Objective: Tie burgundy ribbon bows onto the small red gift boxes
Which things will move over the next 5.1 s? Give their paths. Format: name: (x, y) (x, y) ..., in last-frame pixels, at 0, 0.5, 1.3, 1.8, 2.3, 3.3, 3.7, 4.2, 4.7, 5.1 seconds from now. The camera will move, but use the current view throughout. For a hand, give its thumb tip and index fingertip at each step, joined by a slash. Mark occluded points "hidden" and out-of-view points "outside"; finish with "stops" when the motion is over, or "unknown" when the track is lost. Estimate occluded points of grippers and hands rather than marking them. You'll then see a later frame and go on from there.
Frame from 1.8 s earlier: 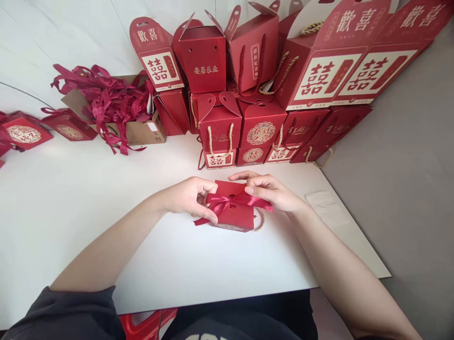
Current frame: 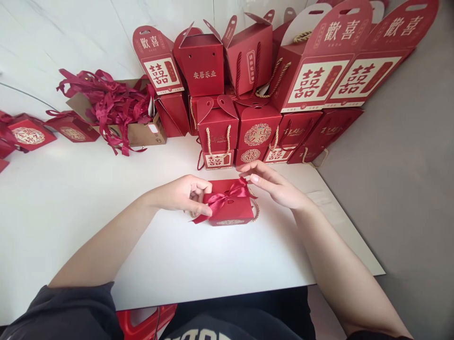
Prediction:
small red gift box with gold round emblem: (230, 203) (225, 204) (224, 203) (225, 203) (224, 203) (224, 208) stops
left hand: (214, 215)/(203, 206) (217, 184)/(201, 196) (219, 205)/(204, 193) (219, 204)/(204, 193) (219, 204)/(207, 194) (206, 215)/(192, 223) (202, 222)/(185, 224) (208, 196)/(216, 184) (215, 207)/(218, 194) (215, 207)/(211, 203)
right hand: (250, 177)/(244, 177) (248, 187)/(252, 187) (246, 197)/(254, 201) (246, 198)/(256, 207) (250, 209)/(255, 213) (239, 193)/(245, 200) (239, 195)/(246, 204) (243, 194)/(247, 203) (241, 199)/(248, 208) (245, 202)/(253, 211)

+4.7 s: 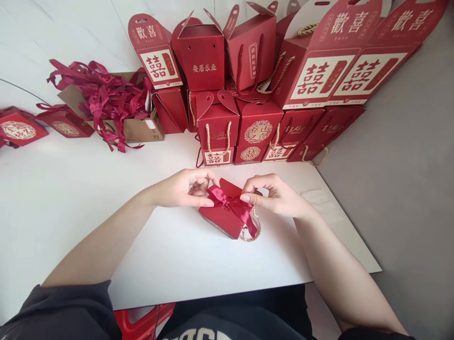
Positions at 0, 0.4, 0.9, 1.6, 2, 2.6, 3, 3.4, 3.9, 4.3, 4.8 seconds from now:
small red gift box with gold round emblem: (226, 210) (226, 210) (223, 208) (225, 203) (227, 199) (225, 198) (222, 195) (220, 201) (220, 203) (220, 207) (219, 212)
burgundy satin ribbon: (227, 202) (227, 202) (224, 202) (226, 197) (225, 189) (224, 190) (219, 191) (223, 193) (229, 194) (229, 194) (228, 201)
left hand: (214, 205)/(217, 192) (215, 206)/(211, 201) (214, 197)/(196, 201) (210, 194)/(197, 199) (209, 185)/(195, 198) (211, 184)/(196, 192) (213, 182)/(195, 192) (213, 203)/(202, 193) (226, 190)/(223, 189) (225, 197)/(223, 195) (224, 207)/(220, 203)
right hand: (241, 197)/(248, 206) (246, 201)/(253, 210) (241, 199)/(251, 208) (243, 191)/(252, 200) (251, 177)/(258, 185) (255, 207)/(261, 209) (210, 241)/(212, 238) (239, 182)/(239, 181) (235, 188)/(237, 193) stops

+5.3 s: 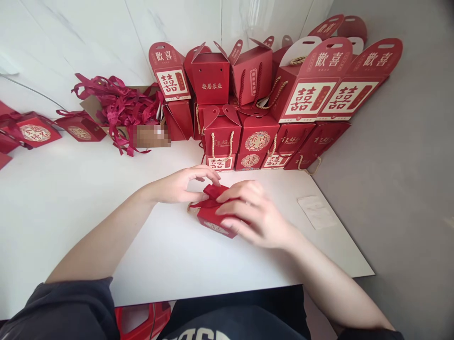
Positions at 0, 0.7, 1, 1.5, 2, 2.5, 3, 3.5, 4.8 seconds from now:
small red gift box with gold round emblem: (216, 212) (222, 200) (219, 201) (218, 211) (219, 212) (221, 214) stops
burgundy satin ribbon: (214, 197) (216, 193) (219, 192) (223, 201) (219, 205) (218, 206) (222, 207) stops
left hand: (209, 197)/(220, 188) (209, 196)/(201, 198) (213, 197)/(198, 209) (220, 201)/(197, 205) (219, 219)/(200, 211) (212, 229)/(205, 213) (218, 231)/(208, 213) (217, 229)/(207, 214) (216, 227)/(204, 217)
right hand: (224, 223)/(218, 216) (202, 227)/(199, 223) (226, 229)/(221, 230) (250, 226)/(241, 229) (242, 215)/(247, 221) (250, 199)/(248, 202) (234, 201)/(242, 205) (236, 204)/(246, 209) (237, 196)/(242, 209)

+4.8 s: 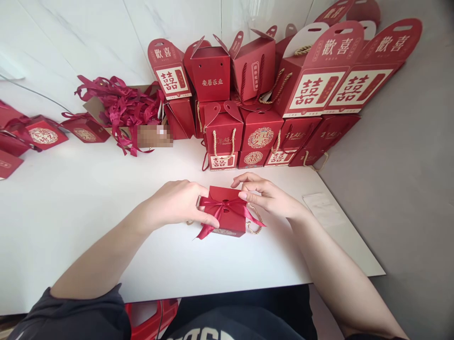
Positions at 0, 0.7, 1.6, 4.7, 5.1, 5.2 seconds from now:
small red gift box with gold round emblem: (227, 212) (225, 211) (223, 213) (156, 177) (183, 180) (183, 180)
burgundy satin ribbon: (225, 206) (222, 205) (220, 204) (156, 178) (178, 175) (179, 175)
left hand: (219, 226)/(207, 216) (220, 225)/(202, 214) (215, 238)/(228, 185) (157, 191)/(141, 169) (162, 193)/(164, 168) (151, 182)/(156, 167)
right hand: (240, 195)/(245, 208) (252, 218)/(262, 222) (250, 192)/(251, 198) (238, 191)/(239, 197) stops

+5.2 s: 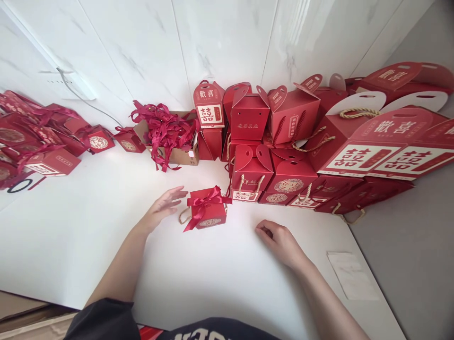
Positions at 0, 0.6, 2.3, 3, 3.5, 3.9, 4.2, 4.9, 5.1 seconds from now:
small red gift box with gold round emblem: (208, 208) (207, 209) (208, 204) (98, 147) stops
burgundy satin ribbon: (204, 201) (203, 203) (207, 196) (95, 135) stops
red double-happiness gift box with rope handles: (349, 147) (349, 147) (349, 147) (349, 147) (349, 147) (349, 147) (354, 142) (279, 201) (232, 215)
left hand: (180, 207)/(185, 190) (196, 204)/(196, 200) (201, 224)/(192, 184) unknown
right hand: (260, 229)/(259, 235) (216, 232)/(209, 230) unknown

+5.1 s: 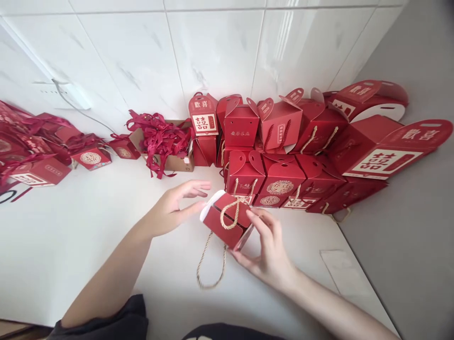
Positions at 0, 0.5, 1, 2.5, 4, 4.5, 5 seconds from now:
red double-happiness gift box with rope handles: (228, 220) (233, 224) (234, 237) (236, 239) (228, 233) stops
burgundy satin ribbon: hidden hidden hidden hidden hidden (164, 144) (132, 140)
left hand: (203, 205)/(209, 188) (218, 238)/(231, 233) (219, 252)/(234, 246) (225, 265)/(234, 238) (181, 178)/(180, 171) (173, 149)/(175, 146) (149, 156)/(136, 141)
right hand: (238, 250)/(249, 213) (238, 222)/(236, 230) (232, 228)/(243, 238) (245, 230)/(242, 224) unknown

